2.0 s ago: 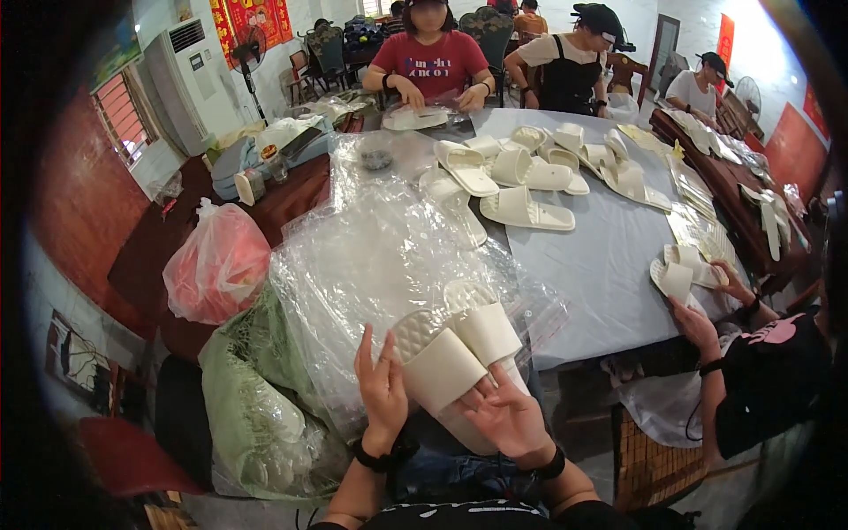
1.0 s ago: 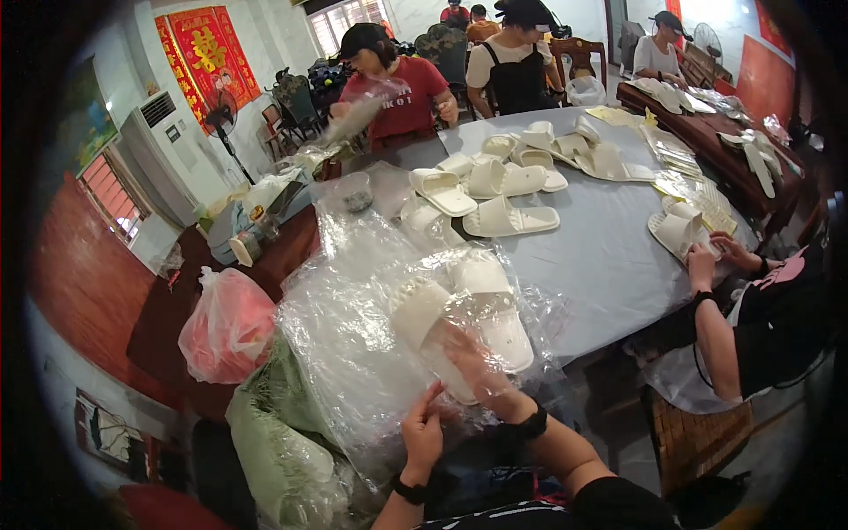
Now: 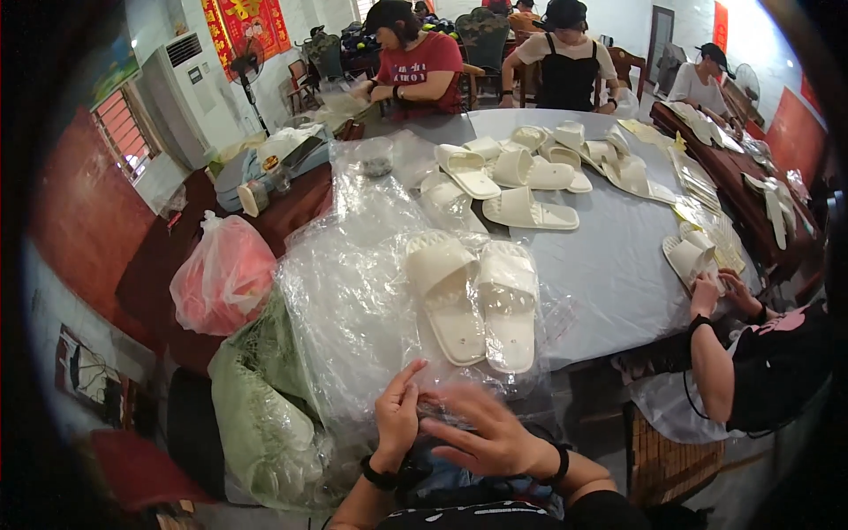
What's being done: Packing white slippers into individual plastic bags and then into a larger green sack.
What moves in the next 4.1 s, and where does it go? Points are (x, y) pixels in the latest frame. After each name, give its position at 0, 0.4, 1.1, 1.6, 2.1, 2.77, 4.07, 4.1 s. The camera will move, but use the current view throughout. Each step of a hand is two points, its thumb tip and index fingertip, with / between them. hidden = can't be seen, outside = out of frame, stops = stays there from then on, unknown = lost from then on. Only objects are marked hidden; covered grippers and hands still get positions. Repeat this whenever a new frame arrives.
pair of white slippers: (474, 301) (482, 306) (530, 263) (387, 324) (255, 421) (247, 434) (306, 434) (304, 434)
clear plastic bag: (470, 318) (478, 320) (551, 279) (409, 332) (290, 444) (262, 442) (315, 443) (313, 442)
left hand: (412, 383)/(419, 362) (440, 418)/(437, 384) (431, 389)/(420, 347) (337, 422)/(304, 397) (228, 469)/(213, 452) (197, 450)/(195, 438) (230, 443)/(211, 422) (247, 451)/(224, 429)
right hand: (443, 454)/(429, 419) (489, 376)/(482, 343) (620, 350)/(609, 344) (582, 375)/(568, 355) (358, 448)/(341, 432) (297, 457)/(279, 442) (357, 459)/(340, 453) (354, 461)/(341, 454)

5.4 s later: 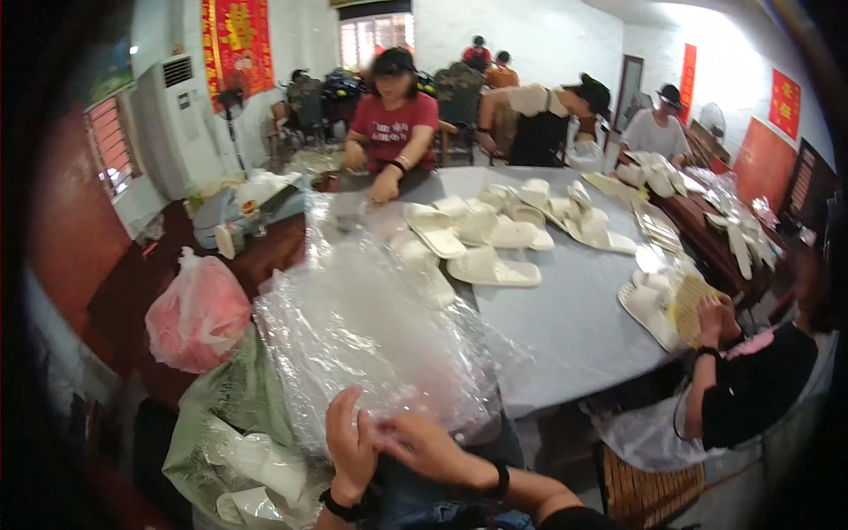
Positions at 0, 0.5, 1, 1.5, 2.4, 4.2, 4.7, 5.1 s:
white slipper: (493, 269) (493, 269) (493, 269) (493, 269) (493, 269) (537, 306) (582, 332) (582, 349)
left hand: (365, 411)/(358, 390) (328, 380)/(337, 376) (357, 402)/(395, 412) (339, 370)/(374, 401) (196, 414)/(218, 447) (411, 436)/(401, 413) (407, 436)/(400, 412) (400, 432)/(395, 409)
right hand: (381, 444)/(379, 426) (340, 501)/(338, 471) (373, 494)/(358, 486) (357, 462)/(343, 449) (360, 498)/(355, 495) (532, 299)/(536, 291) (599, 311)/(594, 311) (575, 343)/(581, 331)

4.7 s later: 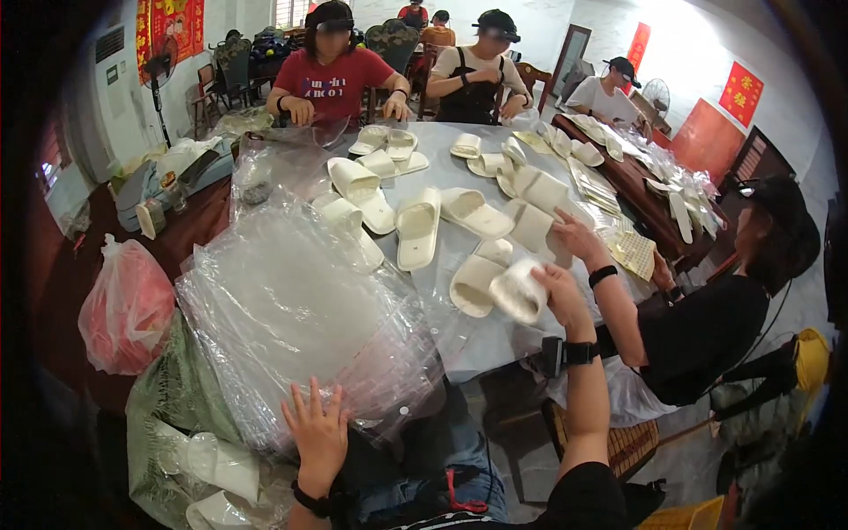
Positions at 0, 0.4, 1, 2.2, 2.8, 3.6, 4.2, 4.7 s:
white slipper: (519, 291) (520, 308) (520, 334) (462, 471) (452, 470) (430, 455) (381, 429) (358, 373)
white slipper: (480, 276) (480, 276) (500, 278) (414, 426) (409, 422) (403, 401) (381, 368) (397, 323)
clear plastic bag: hidden hidden (301, 320) (297, 327) (298, 327) (303, 332) (318, 339) (360, 326)
left hand: (349, 415)/(337, 390) (341, 412)/(332, 388) (340, 411)/(331, 388) (334, 412)/(328, 411) (328, 405)/(324, 406) (323, 405)/(312, 376) (331, 422)/(342, 402) (343, 423)/(336, 402)
right hand: (537, 270)/(530, 269) (512, 302)/(517, 290) (536, 290)/(519, 291) (480, 428)/(452, 426) (473, 431)/(445, 426) (453, 415)/(432, 409) (418, 413)/(393, 392) (410, 377)/(392, 350)

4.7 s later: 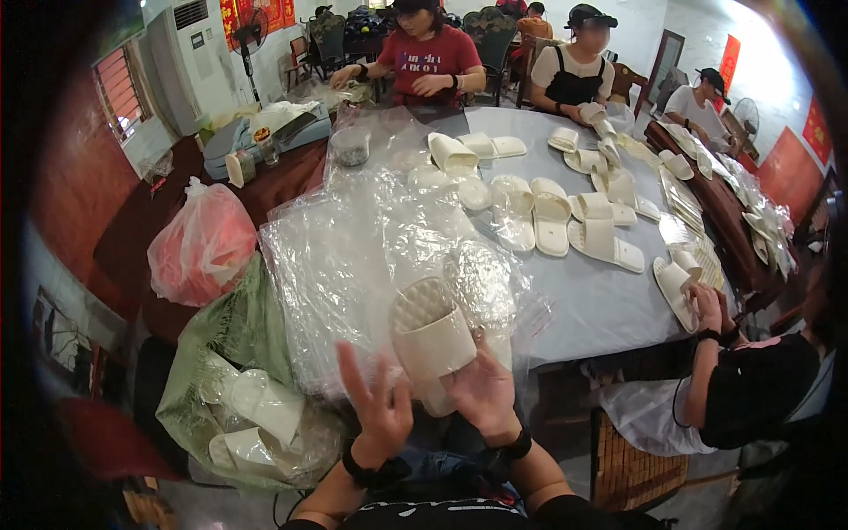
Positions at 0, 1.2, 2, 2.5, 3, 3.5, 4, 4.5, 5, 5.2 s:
white slipper: (432, 338) (381, 317) (312, 334) (229, 430) (240, 396) (231, 395) stops
white slipper: (482, 294) (427, 293) (331, 309) (253, 386) (273, 389) (268, 393) (268, 393) hidden hidden hidden
clear plastic bag: (444, 291) (398, 299) (340, 319) (248, 428) (263, 409) (252, 411) stops
green woven sack: (241, 387) (241, 387) (241, 387) (242, 387) (249, 375) (253, 378) (256, 379) (250, 400) (239, 409) (239, 412)
left hand: (405, 383)/(404, 361) (374, 380)/(380, 349) (224, 447)/(197, 428) (204, 464)/(179, 439) (222, 448)/(205, 418) (260, 446)/(215, 411) (262, 437)/(223, 413) (246, 443)/(226, 432) (221, 431)/(210, 426) (221, 433)/(209, 428)
right hand: (481, 351)/(470, 321) (414, 392)/(444, 340) (425, 339)/(417, 324) (275, 444)/(256, 436) (289, 465)/(273, 453) (369, 477)/(347, 460) (531, 434)/(523, 431) (528, 397)/(524, 396) (537, 475)/(534, 476) (528, 492)/(526, 493)

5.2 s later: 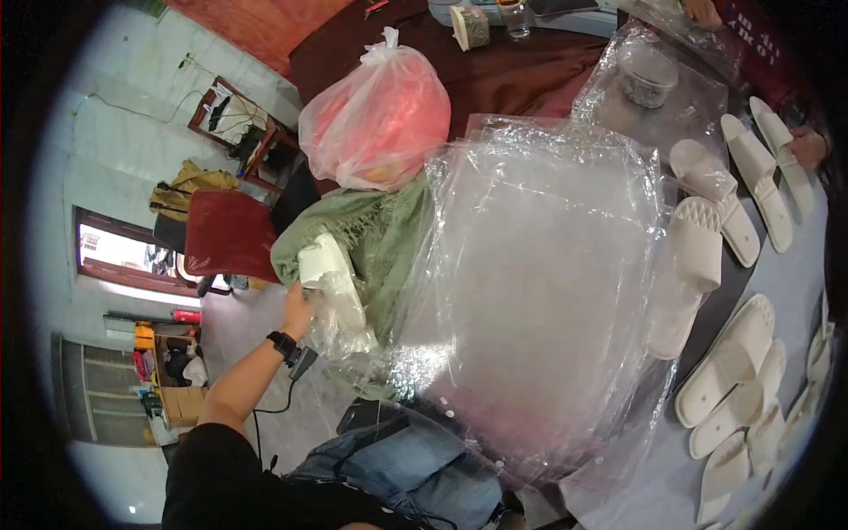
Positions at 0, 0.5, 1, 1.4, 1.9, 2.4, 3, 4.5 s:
green woven sack: (351, 278) (378, 278) (382, 282) (383, 275) (367, 264) (367, 256) (326, 284) (392, 292)
knotted plastic bag with red contents: (375, 118) (375, 118) (358, 111) (378, 93) (356, 70) stops
left hand: (320, 291)/(314, 280) (333, 293)/(327, 284) (347, 300)/(343, 280) (340, 301)/(336, 280) (321, 291)/(330, 274) (298, 266)/(308, 259) (267, 257)/(279, 259) (337, 245)/(342, 236)
right hand: (486, 492)/(486, 490) (493, 491)/(499, 488) (409, 164)/(415, 188) (461, 110)/(464, 115) (385, 251)/(426, 235) (428, 245)/(434, 240) (430, 242)/(428, 239) (456, 220)/(464, 231)

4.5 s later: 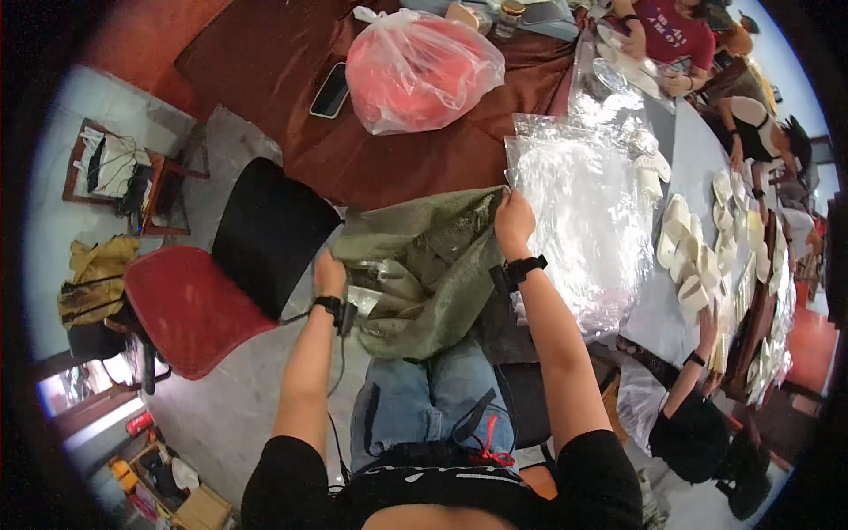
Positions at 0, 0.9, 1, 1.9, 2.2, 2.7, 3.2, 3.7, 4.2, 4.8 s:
green woven sack: (417, 274) (358, 293) (360, 292) (338, 274) (340, 284) (382, 254) (392, 260) (391, 254) (376, 255) (363, 256)
knotted plastic bag with red contents: (421, 73) (421, 73) (421, 73) (421, 73) (421, 73) (421, 73) (421, 73) (392, 65) (385, 86) (377, 119)
left hand: (322, 262)/(318, 252) (263, 234)/(275, 235) (266, 230)/(277, 233) (270, 207)/(278, 217) (244, 230)/(249, 239) (296, 194)/(292, 190) (401, 226)/(392, 207) (412, 224)/(397, 189) (404, 206)/(389, 179) (439, 204)/(419, 191)
right hand: (489, 192)/(492, 198) (403, 381)/(394, 374) (410, 390)/(400, 383) (374, 271)/(382, 256) (399, 248)/(393, 243) (470, 202)/(467, 207) (465, 200)/(467, 202) (421, 104)/(421, 89) (418, 108)/(431, 128) (408, 142)/(422, 165)

